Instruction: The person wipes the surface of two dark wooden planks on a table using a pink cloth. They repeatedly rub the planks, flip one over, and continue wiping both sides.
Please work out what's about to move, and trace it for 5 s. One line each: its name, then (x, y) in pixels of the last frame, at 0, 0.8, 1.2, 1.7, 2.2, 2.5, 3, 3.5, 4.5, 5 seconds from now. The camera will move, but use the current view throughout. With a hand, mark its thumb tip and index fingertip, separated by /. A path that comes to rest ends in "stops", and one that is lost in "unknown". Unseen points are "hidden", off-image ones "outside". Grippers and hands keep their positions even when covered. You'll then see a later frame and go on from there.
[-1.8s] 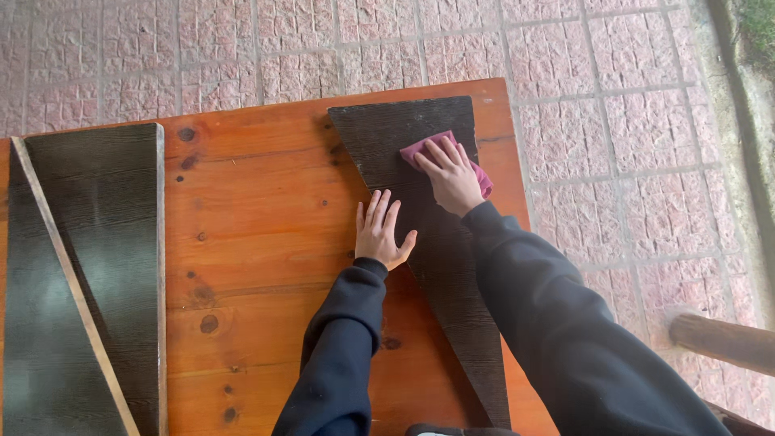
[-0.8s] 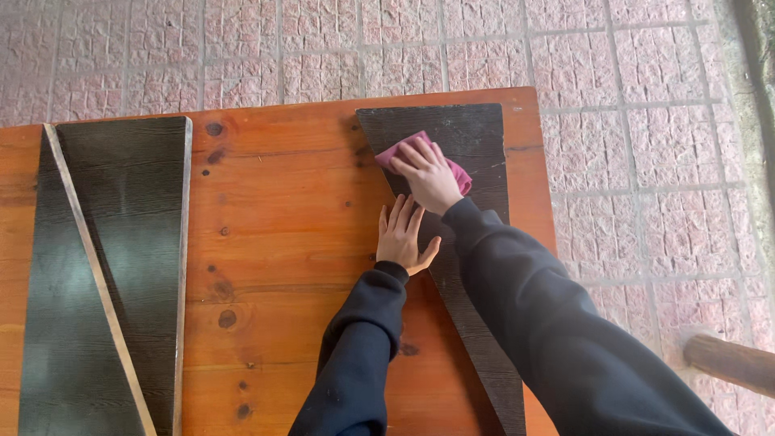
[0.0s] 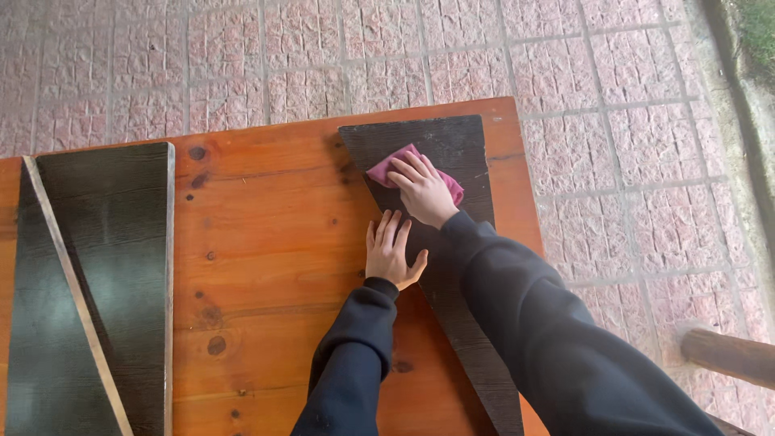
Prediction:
pink cloth: (414, 176) (477, 148) (461, 153) (434, 145) (378, 141) (366, 140) (418, 141) (448, 191) (486, 315) (550, 379)
left hand: (423, 251)/(409, 222) (418, 234)/(411, 206) (419, 232)/(412, 207) (417, 233)/(411, 206) (410, 233)/(407, 209) (410, 232)/(408, 205) (408, 235)/(409, 204) (412, 236)/(412, 206) (442, 375)/(440, 369) (472, 432)/(471, 428)
right hand: (404, 189)/(389, 174) (463, 157)/(455, 136) (450, 163)/(437, 147) (421, 155)/(409, 138) (366, 155)/(351, 136) (355, 153)/(338, 141) (408, 158)/(392, 135) (438, 203)/(423, 186) (470, 320)/(465, 312) (538, 386)/(533, 375)

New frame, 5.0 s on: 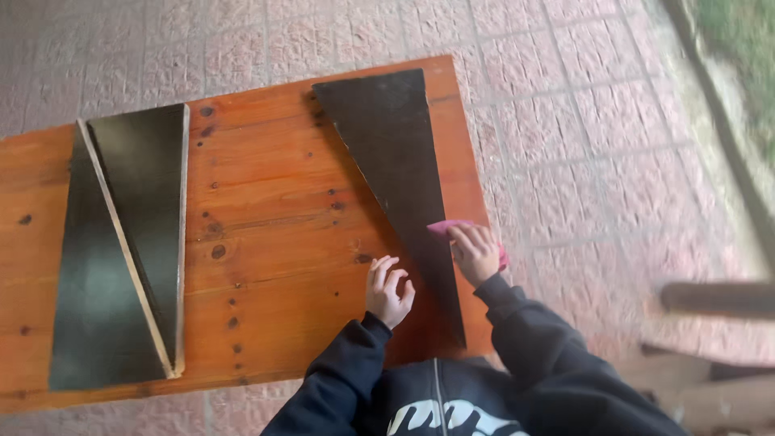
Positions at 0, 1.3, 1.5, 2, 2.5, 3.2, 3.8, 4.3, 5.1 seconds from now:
pink cloth: (467, 240) (494, 297) (490, 297) (488, 294) (497, 291) stops
left hand: (408, 281)/(406, 277) (474, 351)/(467, 319) (480, 348)/(473, 317) (478, 350)/(467, 325) (444, 352)/(431, 330) (296, 361)/(290, 351) (254, 343)/(251, 337) (200, 321)/(198, 317) (64, 337)/(48, 324)
right hand: (455, 240)/(448, 228) (476, 300)/(480, 283) (472, 300)/(475, 281) (471, 301)/(479, 281) (446, 312)/(447, 299) (339, 342)/(340, 331) (286, 326)/(285, 314) (244, 314)/(244, 302) (127, 347)/(130, 330)

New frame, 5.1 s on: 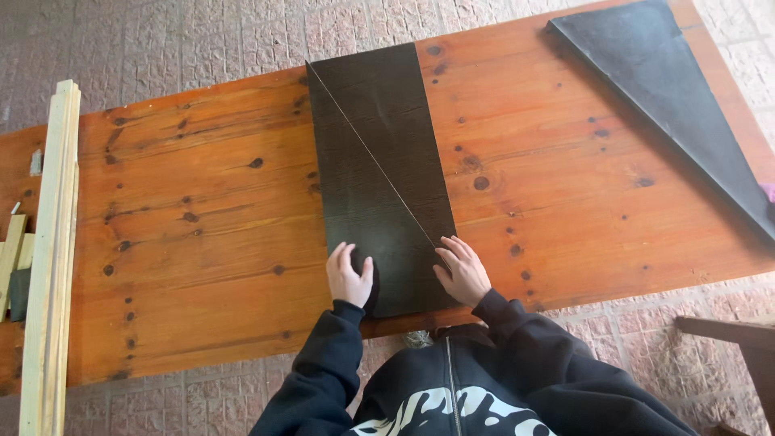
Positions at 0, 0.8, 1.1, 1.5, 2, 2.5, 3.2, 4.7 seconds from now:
dark triangular wooden plank: (375, 228) (364, 232) (362, 233) (361, 234) (364, 240) (419, 233) (539, 224) (631, 194)
left hand: (368, 258)/(353, 245) (348, 252)/(323, 254) (323, 241)/(334, 239) (337, 244)/(326, 254) (336, 246)/(340, 257) (383, 241)/(383, 250) (510, 231)/(497, 242) (610, 198)/(592, 213)
right hand: (435, 267)/(436, 250) (404, 278)/(412, 244) (410, 277)/(415, 244) (407, 277)/(411, 243) (407, 278)/(413, 249) (438, 286)/(443, 253) (590, 280)/(595, 250) (672, 229)/(671, 199)

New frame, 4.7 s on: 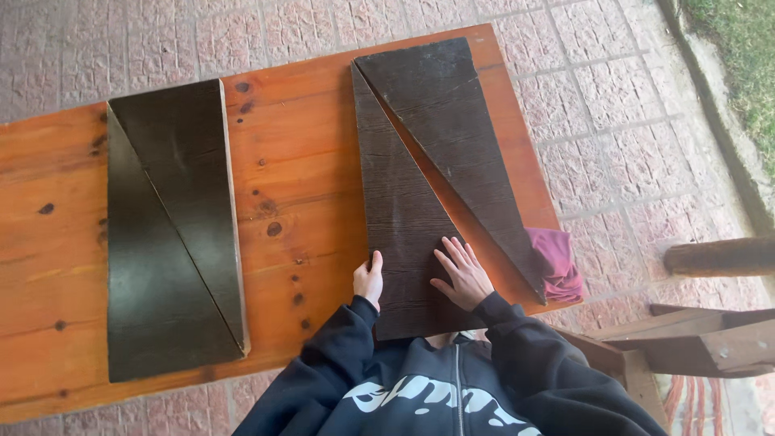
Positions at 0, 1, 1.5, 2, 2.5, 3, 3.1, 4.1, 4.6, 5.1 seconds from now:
pink cloth: (555, 263) (555, 263) (555, 263) (555, 263) (555, 263) (555, 263) (555, 263) (547, 257) (554, 269) (532, 316)
dark triangular wooden plank: (411, 242) (432, 238) stops
left hand: (381, 250)/(380, 260) (398, 245)/(392, 256) (401, 244)/(396, 254) (409, 247)/(391, 269) (413, 245)/(393, 267) (413, 247)/(392, 268) (413, 249)/(392, 268) (534, 298)/(525, 293) (515, 324)/(508, 316) (502, 339)/(499, 321)
right hand: (430, 282)/(435, 251) (483, 279)/(484, 252) (481, 276)/(487, 249) (480, 276)/(487, 246) (481, 277)/(488, 247) (481, 280)/(489, 249) (482, 280)/(489, 249) (538, 275)/(543, 246) (558, 282)/(562, 256) (541, 332)/(538, 311)

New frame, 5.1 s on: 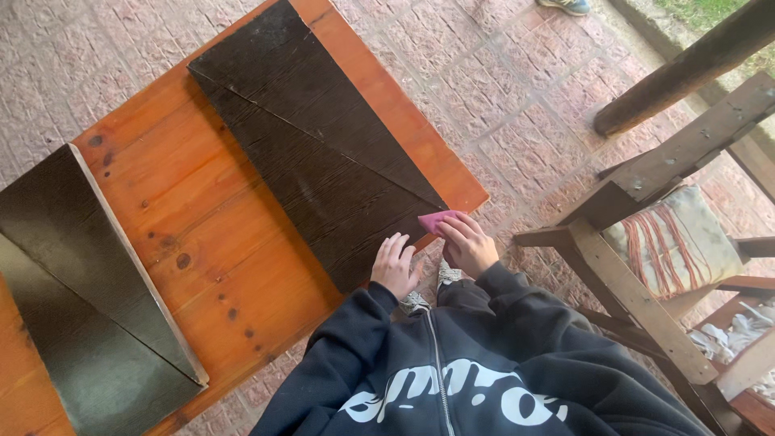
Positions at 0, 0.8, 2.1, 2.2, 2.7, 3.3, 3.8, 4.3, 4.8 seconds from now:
pink cloth: (441, 230) (420, 239) (388, 259) (388, 259) (355, 288) (343, 280) (348, 268) (369, 247) (385, 225)
left hand: (421, 263)/(413, 248) (418, 268)/(410, 256) (362, 282)/(331, 268) (358, 286)/(319, 278) (347, 293)/(324, 280) (347, 302)/(327, 284) (341, 286)/(320, 278) (376, 276)/(352, 254) (378, 276)/(353, 253)
right hand: (451, 240)/(438, 223) (426, 258)/(413, 237) (397, 267)/(382, 262) (394, 264)/(381, 257) (368, 294)/(350, 293) (353, 289)/(336, 284) (355, 277)/(338, 270) (370, 257)/(357, 244) (382, 236)/(371, 221)

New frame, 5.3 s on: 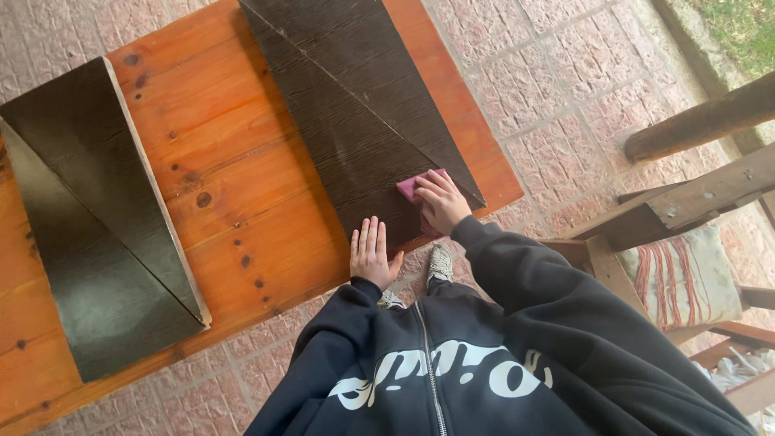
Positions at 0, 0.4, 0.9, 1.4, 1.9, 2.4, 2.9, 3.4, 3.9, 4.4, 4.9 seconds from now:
pink cloth: (421, 195) (406, 209) (365, 219) (343, 224) (351, 213) (375, 207) (363, 208) (387, 183) (388, 174) (380, 167) (373, 166)
left hand: (402, 251)/(382, 224) (387, 252)/(374, 231) (367, 247)/(336, 226) (369, 255)/(338, 229) (371, 261)/(337, 231) (363, 254)/(334, 225) (366, 238)/(341, 205) (391, 214)/(367, 191) stops
right hand: (425, 203)/(415, 190) (411, 221)/(397, 210) (371, 232)/(353, 223) (343, 233)/(328, 223) (347, 214)/(334, 203) (374, 213)/(362, 198) (367, 219)/(351, 208) (390, 195)/(376, 182) (386, 179)/(371, 165) (374, 172)/(361, 154) (368, 169)/(355, 155)

